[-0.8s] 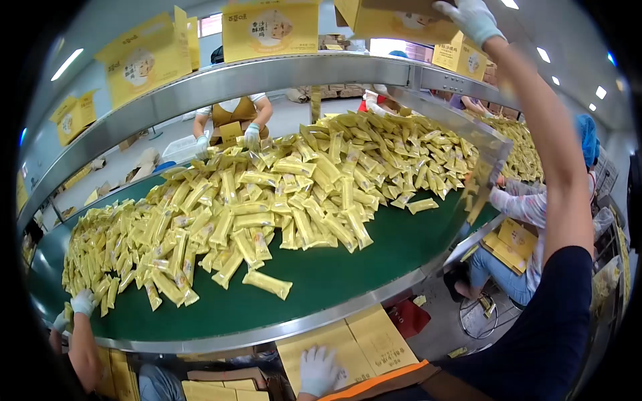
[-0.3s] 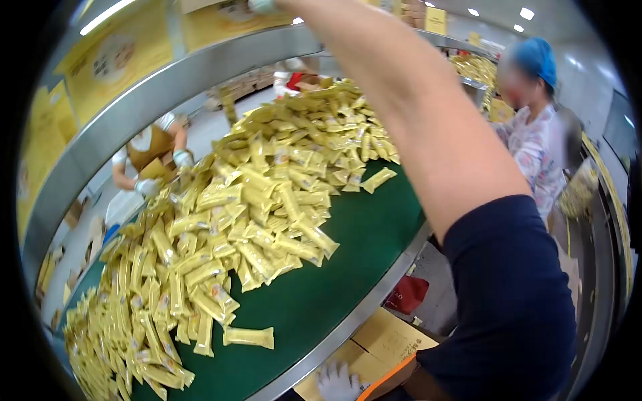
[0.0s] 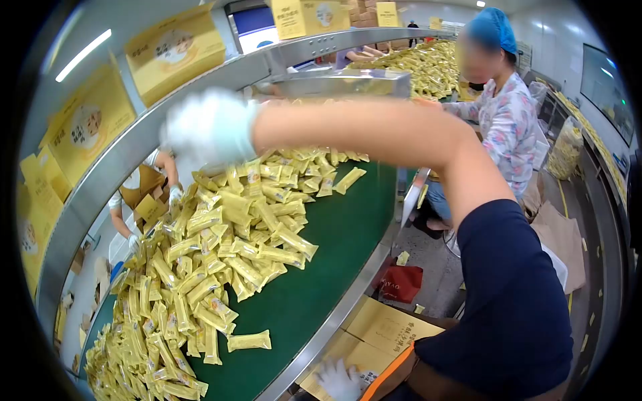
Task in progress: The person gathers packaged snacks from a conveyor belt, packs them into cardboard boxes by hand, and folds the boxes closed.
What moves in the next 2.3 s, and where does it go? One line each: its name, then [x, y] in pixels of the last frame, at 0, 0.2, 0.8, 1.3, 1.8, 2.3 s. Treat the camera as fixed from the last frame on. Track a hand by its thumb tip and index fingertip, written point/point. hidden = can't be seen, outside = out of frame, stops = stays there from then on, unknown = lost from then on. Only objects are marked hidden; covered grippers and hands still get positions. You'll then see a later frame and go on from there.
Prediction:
foldable yellow cardboard box: [369, 349] [369, 349] [360, 353] [370, 368] [365, 386] [366, 358]
left hand: [355, 370]/[337, 361] [345, 375]/[320, 370] [325, 391]/[307, 390] outside/[322, 393] outside outside/[287, 382]
right hand: [205, 161]/[191, 146] [366, 336]/[348, 335] [396, 317]/[390, 305] [406, 307]/[395, 284] [397, 343]/[398, 339] [388, 331]/[392, 327]

